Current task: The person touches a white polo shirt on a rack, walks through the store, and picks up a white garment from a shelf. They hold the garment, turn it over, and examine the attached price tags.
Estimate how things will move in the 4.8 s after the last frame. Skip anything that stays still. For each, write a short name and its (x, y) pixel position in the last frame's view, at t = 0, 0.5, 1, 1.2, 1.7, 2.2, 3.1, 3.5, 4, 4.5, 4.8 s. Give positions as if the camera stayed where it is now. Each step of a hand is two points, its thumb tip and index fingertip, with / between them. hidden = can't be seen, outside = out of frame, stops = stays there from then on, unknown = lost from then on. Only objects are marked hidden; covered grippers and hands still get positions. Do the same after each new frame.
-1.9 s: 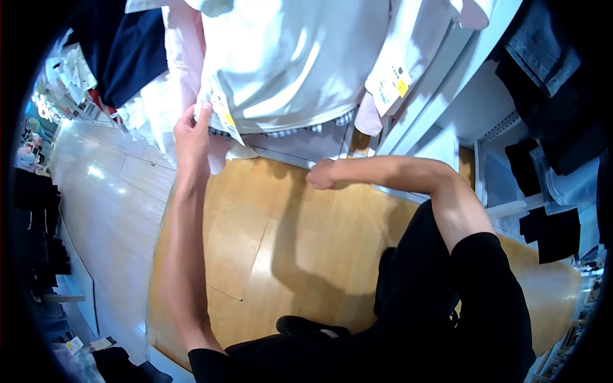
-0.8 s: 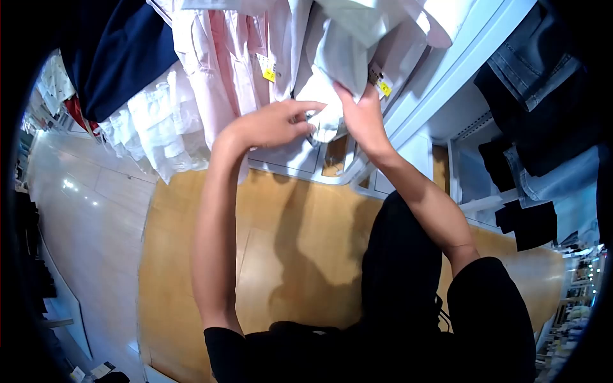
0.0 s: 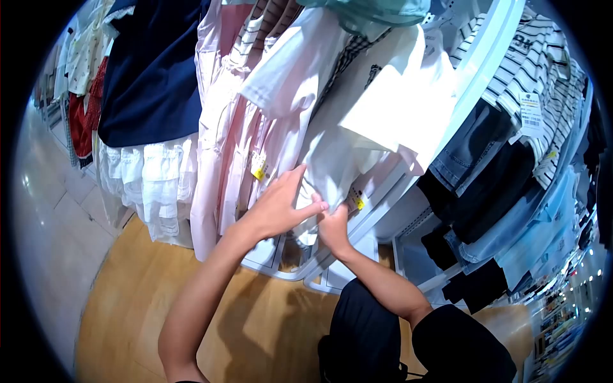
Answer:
white shirt with checkered hem and price tag: (350, 134) (287, 166) (289, 192) (295, 195) (292, 197) (291, 200) (292, 207) stops
left hand: (320, 205)/(301, 167) (260, 177)/(263, 178) (284, 207)/(282, 208) (289, 214)/(282, 218) (286, 208)/(280, 215) stops
right hand: (315, 199)/(315, 194) (278, 235)/(276, 213) (274, 248)/(281, 244) (269, 258)/(270, 251) (279, 245)/(285, 254) (280, 245)/(291, 252) (279, 258)/(272, 269) (280, 254)/(263, 262) (278, 247)/(266, 259) (278, 238)/(268, 256) (279, 239)/(269, 257)

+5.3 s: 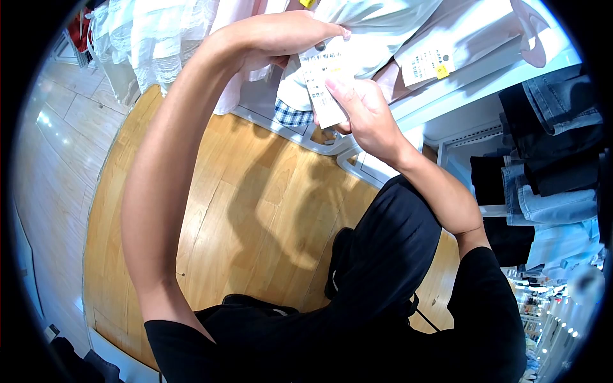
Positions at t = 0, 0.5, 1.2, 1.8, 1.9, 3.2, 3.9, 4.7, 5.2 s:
white shirt with checkered hem and price tag: (366, 36) (365, 36) (364, 35) (364, 37) (364, 36) (364, 36) (363, 37) (361, 27) (356, 21)
left hand: (347, 36)/(337, 45) (345, 40)/(331, 51) (344, 39)/(330, 55) (348, 35)/(336, 53) (349, 38)/(333, 57) (350, 36)/(329, 58) (350, 36)/(331, 56) (341, 35)/(315, 45) (316, 51)/(316, 39)
right hand: (329, 84)/(315, 113) (324, 88)/(318, 113) (317, 95)/(311, 112) (316, 96)/(309, 110) (316, 96)/(313, 112) (320, 88)/(311, 111) (328, 90)/(310, 101) (317, 91)/(308, 109) (312, 88)/(305, 109)

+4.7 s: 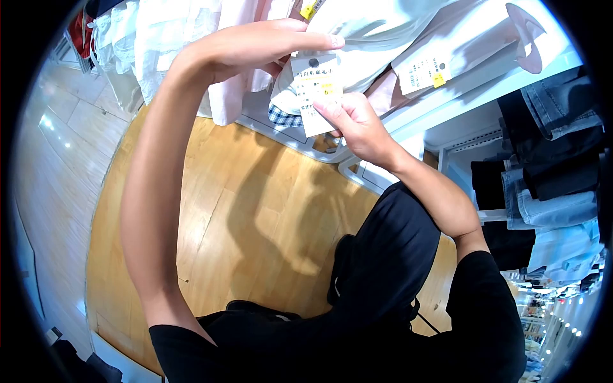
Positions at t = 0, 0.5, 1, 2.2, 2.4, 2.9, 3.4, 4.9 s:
white shirt with checkered hem and price tag: (359, 40) (354, 35) (352, 37) (359, 36) (360, 37) (356, 33) (350, 29) (352, 34)
left hand: (340, 50)/(315, 58) (316, 66)/(315, 53) (312, 69)/(314, 49) (315, 47)/(307, 51) (314, 44)/(308, 48) (308, 39)/(305, 38) (306, 35)/(299, 36) (316, 37)/(309, 48)
right hand: (317, 105)/(308, 122) (312, 102)/(306, 122) (312, 104)/(307, 123) (322, 102)/(314, 122) (323, 102)/(318, 122) (335, 88)/(319, 102) (343, 80)/(352, 55) (366, 63)/(353, 77)

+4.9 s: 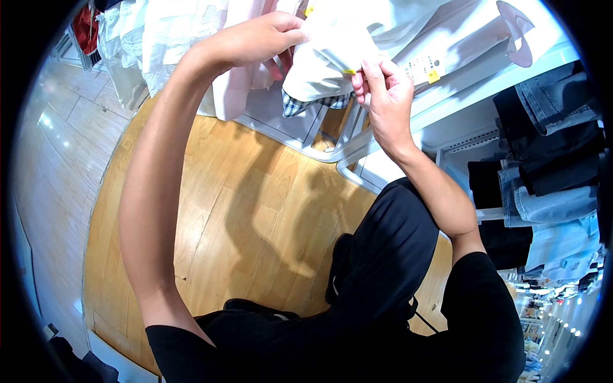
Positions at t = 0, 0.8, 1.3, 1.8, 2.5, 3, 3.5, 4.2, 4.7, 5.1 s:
white shirt with checkered hem and price tag: (352, 34) (349, 32) (364, 27) (375, 39) (410, 48) (423, 41) (410, 33) (358, 44) (357, 45) (367, 44)
left hand: (319, 35)/(312, 46) (306, 30)/(297, 43) (345, 63)/(331, 62) (331, 30)/(333, 34) (411, 101)/(400, 71) (386, 79)/(370, 80) (347, 75)/(347, 67) (315, 47)/(293, 49) (301, 107)/(311, 77) (322, 65)/(324, 60)
right hand: (366, 60)/(353, 73) (338, 84)/(323, 74) (322, 85)/(345, 49) (367, 73)/(366, 54) (405, 69)/(374, 50) (411, 68)/(383, 50) (394, 73)/(362, 53) (351, 79)/(336, 58) (350, 67)/(333, 63) (359, 64)/(340, 60)

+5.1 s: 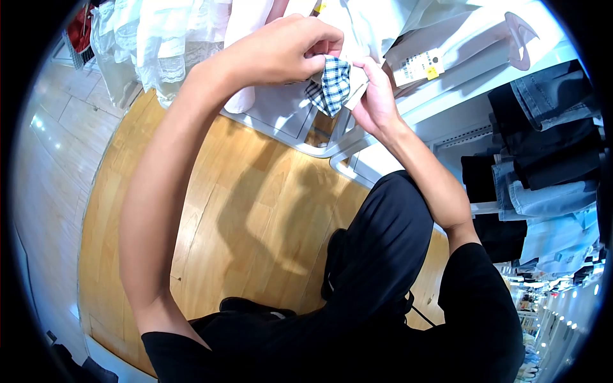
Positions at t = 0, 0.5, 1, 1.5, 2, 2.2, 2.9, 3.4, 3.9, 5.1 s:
white shirt with checkered hem and price tag: (364, 38) (362, 38) (367, 35) (365, 35) (365, 38) (364, 39) (377, 33) (372, 33) stops
left hand: (319, 58)/(321, 53) (309, 70)/(320, 60) (333, 57)/(328, 54) (334, 55)/(334, 54) (328, 61)/(328, 57) (322, 58)/(322, 54) (336, 64)/(330, 57) (340, 45)/(332, 43) (359, 50)/(337, 53) (347, 53)/(335, 54)
right hand: (355, 58)/(336, 54) (354, 60)/(341, 59) (355, 59)/(339, 57) (352, 59)/(335, 60) (352, 58)/(337, 56) (375, 47)/(386, 40) (328, 91)/(354, 94) (357, 76)/(354, 72) (342, 76)/(347, 73) (348, 79)/(344, 78)

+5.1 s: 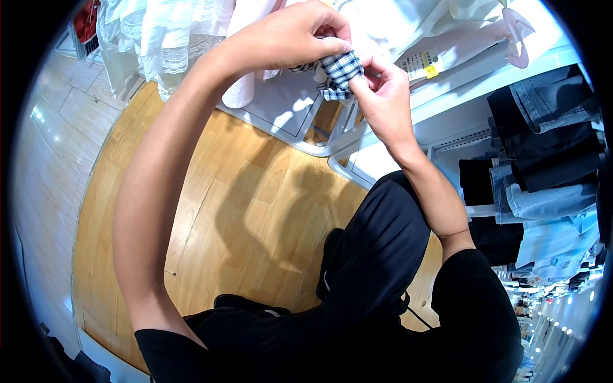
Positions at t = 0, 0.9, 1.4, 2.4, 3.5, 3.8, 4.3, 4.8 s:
left hand: (352, 50)/(341, 50) (340, 53)/(336, 47) (337, 49)/(332, 46) (341, 65)/(340, 55) (343, 72)/(342, 55) (331, 63)/(330, 51) (330, 60)/(328, 49) (329, 51)/(327, 48)
right hand: (352, 76)/(348, 75) (344, 67)/(345, 69) (347, 66)/(348, 72) (345, 71)/(345, 72) (347, 68)/(347, 69) (348, 66)/(347, 67) (350, 64)/(349, 62) (340, 73)/(344, 73)

